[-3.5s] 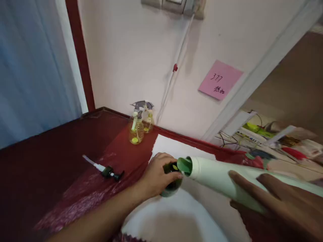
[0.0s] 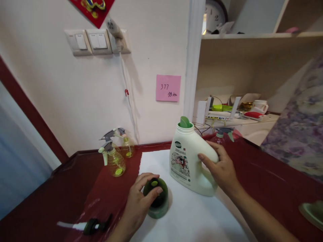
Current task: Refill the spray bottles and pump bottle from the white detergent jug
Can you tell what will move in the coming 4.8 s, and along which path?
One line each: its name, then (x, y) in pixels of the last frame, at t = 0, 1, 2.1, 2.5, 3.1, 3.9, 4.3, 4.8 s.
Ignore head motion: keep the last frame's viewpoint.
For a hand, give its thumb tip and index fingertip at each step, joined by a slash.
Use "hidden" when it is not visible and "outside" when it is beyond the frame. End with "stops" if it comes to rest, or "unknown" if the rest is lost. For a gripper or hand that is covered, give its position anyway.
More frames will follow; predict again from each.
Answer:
black pump head with tube: (91, 227) (91, 227) (93, 232) (92, 225) (111, 201) (124, 188) (133, 193) (135, 194)
left hand: (160, 186)/(160, 179) (144, 193)/(142, 175) (89, 237)/(103, 219) (94, 232)/(102, 210) (113, 204)/(110, 191) (126, 191)/(119, 180) (135, 196)/(130, 184) (136, 196)/(130, 186)
right hand: (200, 153)/(205, 144) (154, 215)/(157, 176) (156, 213)/(159, 179) stops

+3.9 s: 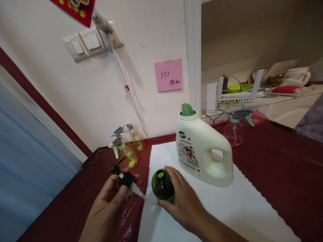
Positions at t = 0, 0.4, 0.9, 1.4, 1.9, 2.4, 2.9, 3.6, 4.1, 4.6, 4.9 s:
black pump head with tube: (127, 179) (137, 183) (139, 184) (125, 179) (129, 161) (136, 160) (128, 164) (154, 166) (158, 171) (150, 175) (153, 177)
left hand: (127, 182)/(125, 172) (138, 186)/(136, 175) (140, 186)/(137, 176) (126, 182)/(121, 173) (132, 161)/(126, 151) (140, 162)/(133, 150) (132, 166)/(123, 151) (157, 170)/(155, 161) (162, 177)/(160, 166) (163, 181)/(159, 166) (168, 185)/(161, 168)
right hand: (164, 202)/(165, 169) (165, 201)/(165, 168) (166, 202)/(165, 169) (164, 202)/(165, 168) (165, 202)/(164, 169) (163, 202)/(164, 168) (164, 203)/(164, 168) (164, 202)/(164, 168) (170, 204)/(167, 166) (162, 171)/(152, 162) (163, 171)/(159, 174)

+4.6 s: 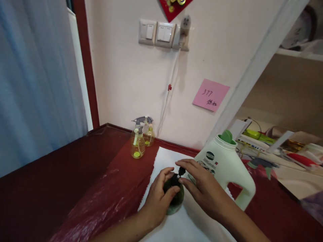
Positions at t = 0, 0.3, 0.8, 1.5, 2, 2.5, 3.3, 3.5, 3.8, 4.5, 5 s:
left hand: (176, 186)/(174, 170) (178, 193)/(175, 172) (179, 187)/(178, 179) (178, 190)/(180, 182) (177, 186)/(180, 180) (176, 186)/(180, 180) (177, 188)/(178, 179) (178, 191)/(178, 179) (178, 191)/(177, 180) (176, 188)/(176, 178) (179, 192)/(179, 176)
right hand: (182, 178)/(174, 164) (181, 177)/(175, 178) (180, 183)/(173, 172) (176, 181)/(183, 184) (185, 178)/(175, 168) (183, 173)/(173, 172) (180, 176)/(173, 171) (180, 177)/(174, 172) (182, 178)/(176, 172) (180, 176)/(173, 170) (181, 176)/(175, 169)

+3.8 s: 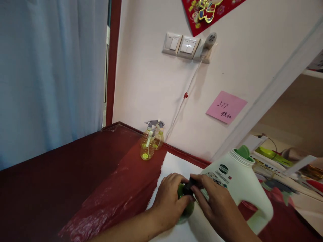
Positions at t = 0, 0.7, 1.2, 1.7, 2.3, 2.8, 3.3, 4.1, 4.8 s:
round dark green bottle: (185, 200) (184, 201) (185, 202) (184, 199) (184, 194) (183, 195) (184, 195) (191, 204) (193, 202)
left hand: (188, 198)/(188, 187) (187, 195)/(186, 185) (190, 199)/(190, 183) (193, 207)/(189, 184) (188, 202)/(186, 177) (190, 202)/(187, 178) (190, 206)/(186, 178) (201, 185)/(208, 181) (205, 180)/(202, 173)
right hand: (195, 185)/(190, 179) (194, 183)/(187, 176) (195, 184)/(189, 176) (199, 182)/(194, 167) (186, 188)/(187, 189) (190, 189)/(186, 191) (190, 190)/(186, 186) (190, 188)/(187, 178) (184, 187)/(190, 179)

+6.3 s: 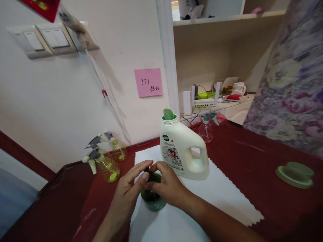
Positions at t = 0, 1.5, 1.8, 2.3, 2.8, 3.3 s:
right hand: (145, 185)/(151, 175) (146, 187)/(145, 172) (144, 189)/(148, 176) (145, 187)/(151, 177) (146, 184)/(146, 177) (147, 210)/(145, 173)

